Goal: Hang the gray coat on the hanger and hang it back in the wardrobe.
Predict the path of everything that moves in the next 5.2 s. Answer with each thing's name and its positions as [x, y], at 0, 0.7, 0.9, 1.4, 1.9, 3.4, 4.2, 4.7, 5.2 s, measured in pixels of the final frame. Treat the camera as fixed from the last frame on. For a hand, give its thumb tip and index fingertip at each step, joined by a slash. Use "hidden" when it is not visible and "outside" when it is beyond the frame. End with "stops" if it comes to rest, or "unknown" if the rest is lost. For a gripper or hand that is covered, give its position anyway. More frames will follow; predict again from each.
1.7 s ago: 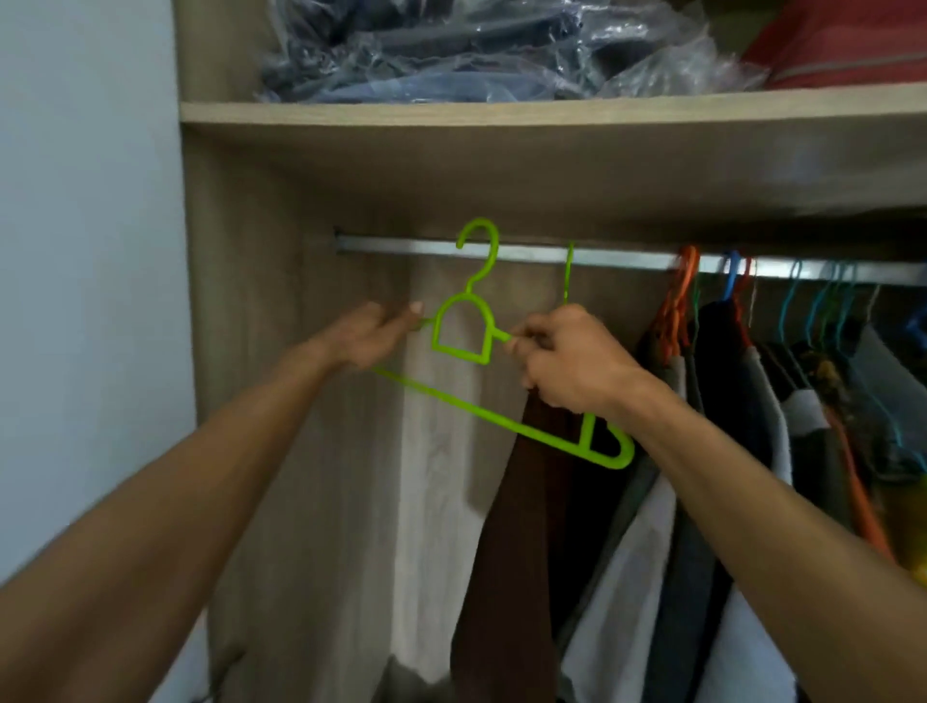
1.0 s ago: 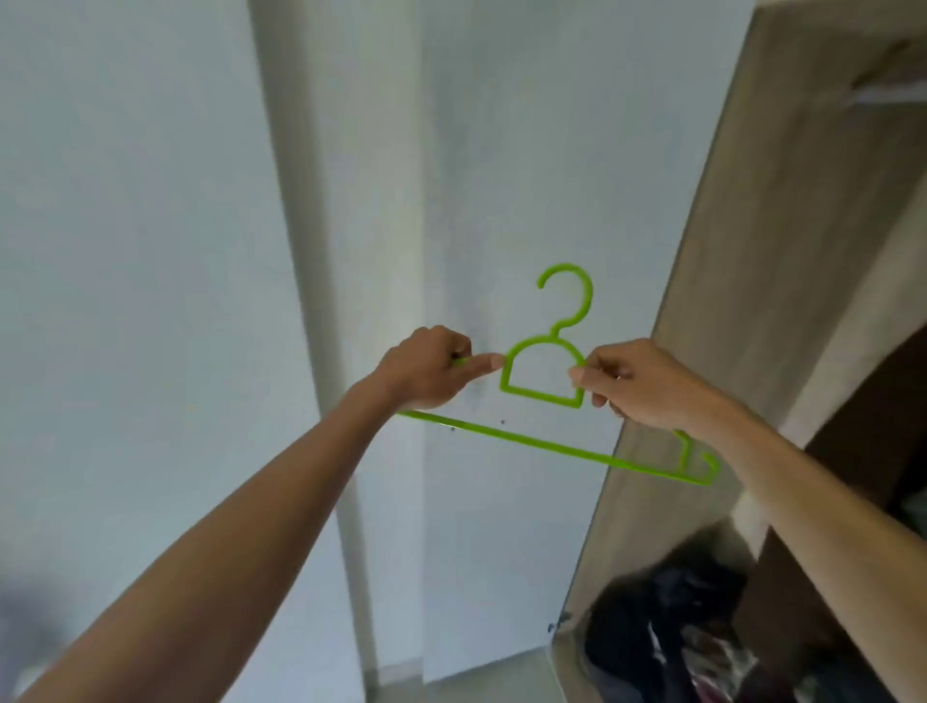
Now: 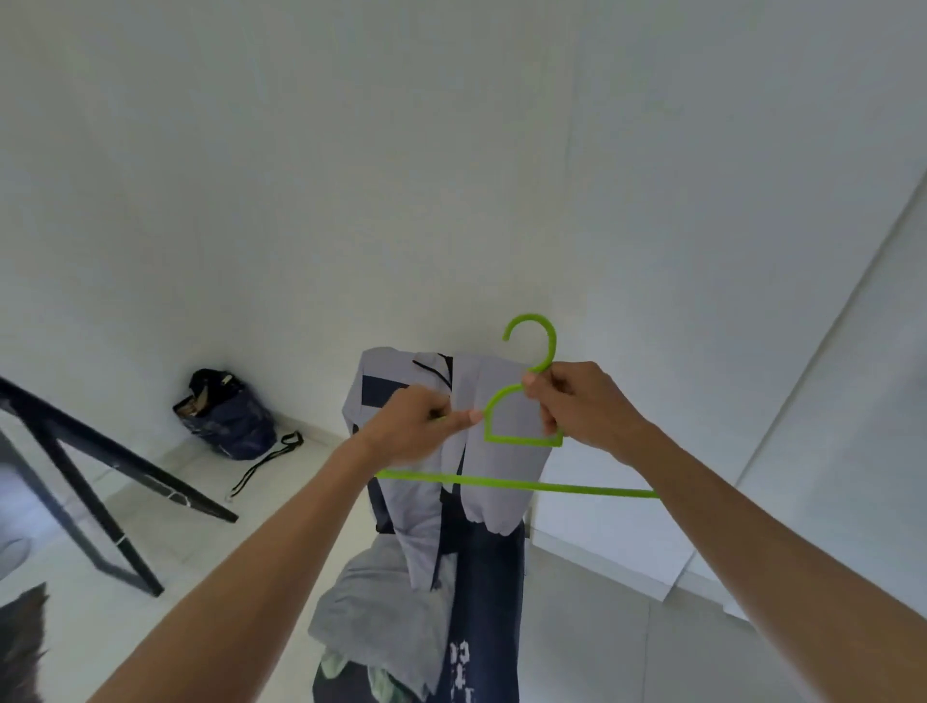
lime green plastic hanger: [521, 439] [496, 381] [489, 371] [482, 367] [444, 332] [285, 314] [119, 333] [206, 282] [229, 237]
gray and navy jacket: [442, 449] [442, 449] [450, 441] [454, 442] [432, 393] [315, 434] [219, 411] [274, 415] [256, 383]
left hand: [479, 413]/[426, 424] [434, 345]/[416, 357] [441, 338]/[418, 349] [435, 319]/[433, 333] [397, 257]/[382, 251] [168, 292]/[187, 278] [120, 186]/[151, 204] [87, 278]/[102, 259] [23, 214]/[43, 164]
right hand: [527, 376]/[538, 406] [496, 333]/[510, 355] [491, 330]/[503, 350] [486, 331]/[496, 348] [429, 281]/[451, 266] [266, 225]/[284, 234] [105, 242]/[148, 286] [158, 182]/[235, 242] [193, 143]/[240, 195]

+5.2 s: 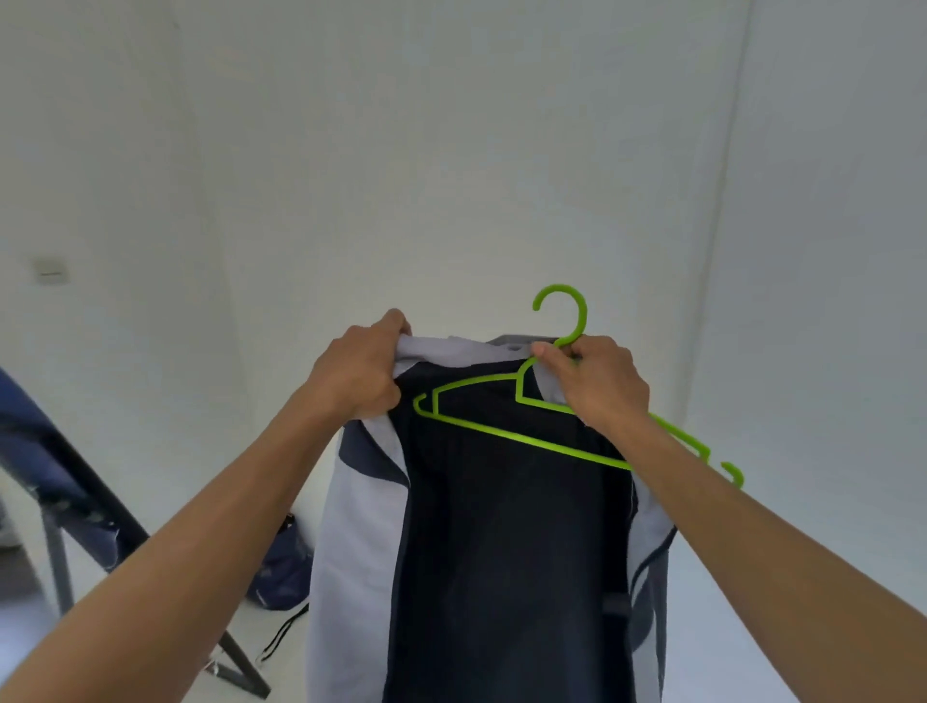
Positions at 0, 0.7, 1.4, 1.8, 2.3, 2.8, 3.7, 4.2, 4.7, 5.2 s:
lime green plastic hanger: [547, 404] [511, 408] [521, 406] [475, 392] [479, 395] [487, 371] [521, 408] [519, 436] [531, 436] [531, 445]
gray and navy jacket: [500, 536] [493, 529] [493, 537] [478, 526] [515, 516] [515, 504] [517, 521] [532, 527] [541, 542] [540, 539]
left hand: [380, 382]/[401, 343] [463, 357]/[423, 394] [485, 335]/[423, 363] [439, 333]/[386, 361] [441, 353]/[395, 388] [441, 327]/[425, 365] [476, 371]/[464, 368] [450, 358]/[453, 374] [491, 388]/[498, 393] [491, 334]/[492, 354]
right hand: [538, 333]/[556, 370] [481, 332]/[491, 369] [607, 440]/[603, 432] [608, 377]/[618, 397] [607, 311]/[653, 332] [562, 323]/[592, 374] [505, 287]/[487, 292] [518, 313]/[504, 320] [515, 310]/[502, 318] [524, 326]/[509, 330]

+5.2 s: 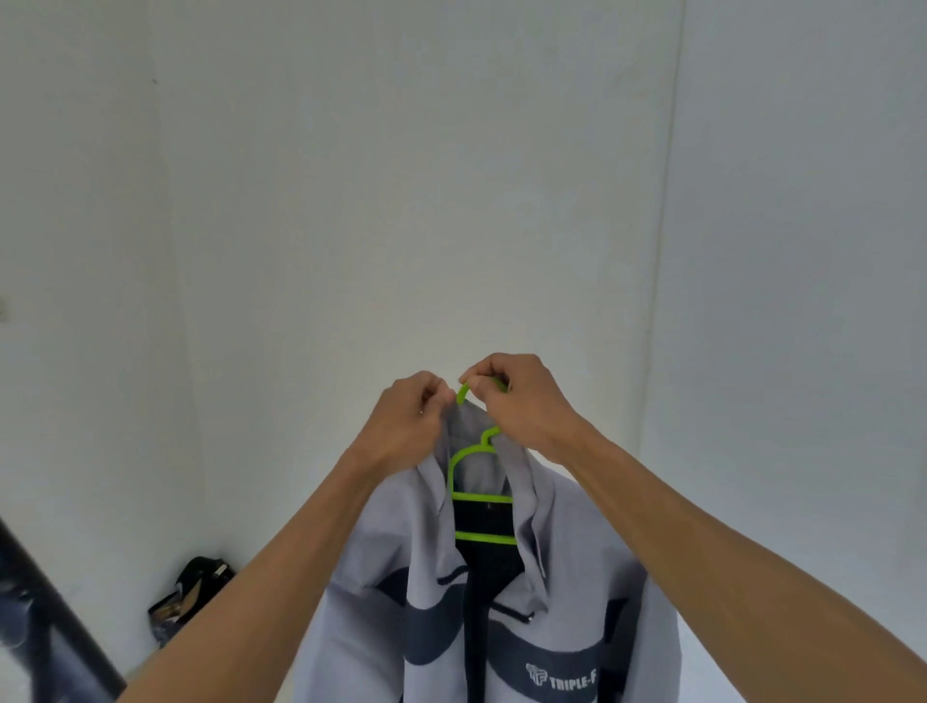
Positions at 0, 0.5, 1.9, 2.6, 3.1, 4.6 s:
lime green plastic hanger: [482, 497] [487, 463] [494, 463] [467, 425] [444, 413] [491, 409]
gray and navy jacket: [490, 594] [482, 571] [456, 580] [469, 564] [450, 558] [480, 551]
left hand: [445, 387]/[446, 406] [431, 431]/[422, 460] [316, 433]/[305, 490] [423, 395]/[398, 423] [394, 386]/[374, 415] [436, 413]/[403, 404]
right hand: [476, 380]/[462, 384] [482, 335]/[468, 340] [474, 347]/[481, 359] [487, 426]/[520, 388] [506, 464]/[517, 459] [558, 390]/[567, 415]

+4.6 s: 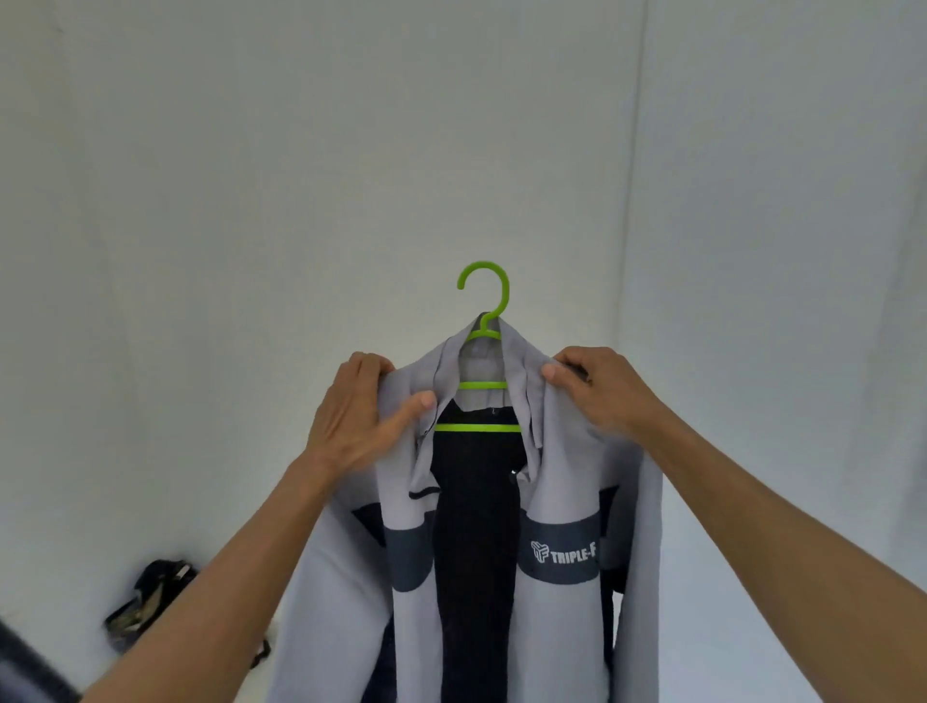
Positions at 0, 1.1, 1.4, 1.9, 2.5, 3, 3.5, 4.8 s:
lime green plastic hanger: [481, 386] [535, 377] [650, 404] outside outside outside outside outside
gray and navy jacket: [478, 529] [532, 535] [608, 581] outside outside outside outside outside
left hand: [425, 393]/[388, 386] [470, 352]/[461, 369] [565, 372]/[553, 388] [903, 415]/[873, 442] outside outside outside outside
right hand: [546, 363]/[556, 388] [619, 367]/[622, 383] [737, 401]/[757, 425] outside outside outside outside outside

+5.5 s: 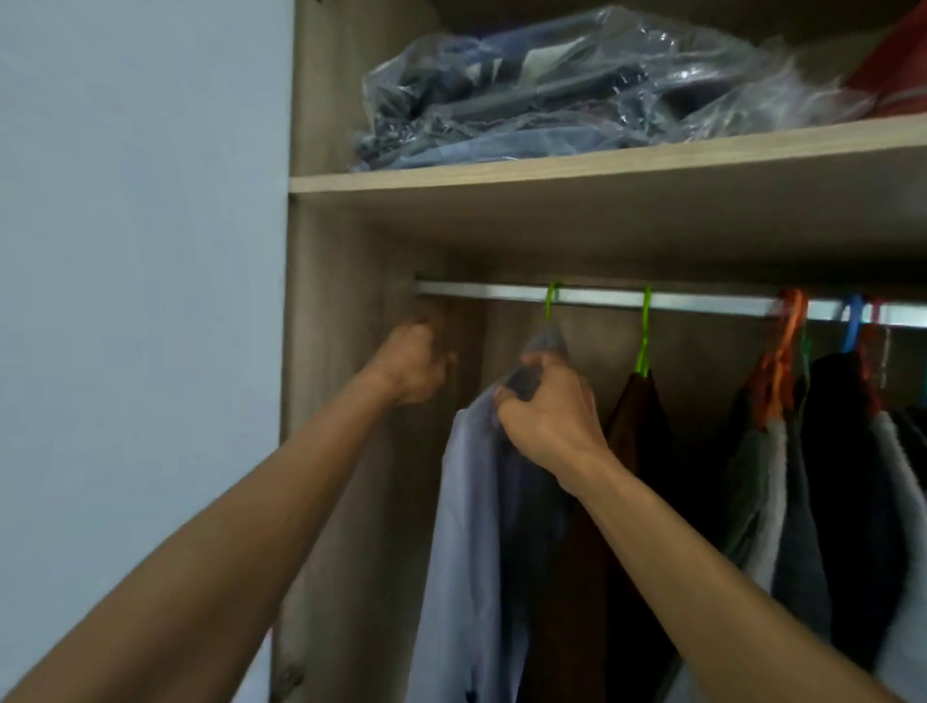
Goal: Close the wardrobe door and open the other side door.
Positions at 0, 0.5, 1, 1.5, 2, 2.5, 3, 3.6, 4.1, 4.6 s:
lime green plastic hanger: [549, 310] [600, 319] hidden hidden hidden hidden hidden hidden hidden hidden
gray and navy jacket: [478, 529] [474, 582] [474, 582] [474, 582] hidden hidden hidden hidden hidden hidden
white wardrobe door: [138, 326] [138, 326] outside outside [293, 397] [409, 353] [394, 348] [372, 361] stops
left hand: [451, 355]/[444, 326] outside unknown
right hand: [502, 389]/[521, 357] [135, 557]/[136, 510] unknown

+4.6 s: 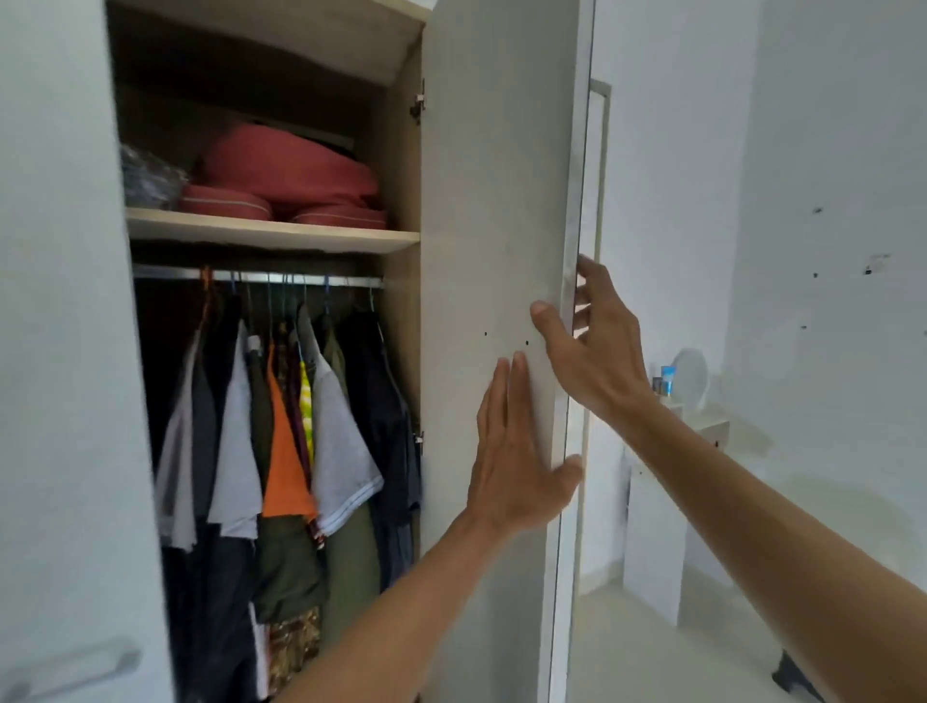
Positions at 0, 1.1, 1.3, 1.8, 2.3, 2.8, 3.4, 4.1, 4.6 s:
mirrored wardrobe door: [495, 333] [323, 317] [323, 318] [317, 337] [274, 361] [274, 361] [274, 361] hidden hidden
white wardrobe door with gray handle: hidden [404, 302] [404, 302] [404, 302] [404, 302] [510, 333] [503, 369] [624, 350] [662, 337]
left hand: [584, 448]/[517, 356] [184, 395]/[133, 334] [167, 378]/[131, 332] [174, 377]/[134, 332] [388, 422]/[380, 387] [444, 408]/[430, 398] [514, 408]/[512, 403] [722, 432]/[666, 352] [779, 426]/[714, 348]
right hand: [537, 295]/[568, 251] [177, 279]/[188, 222] [180, 283]/[189, 233] [188, 292]/[198, 237] [407, 340]/[401, 312] [442, 352]/[425, 318] [500, 321]/[497, 307] [691, 324]/[699, 286] [739, 325]/[752, 283]

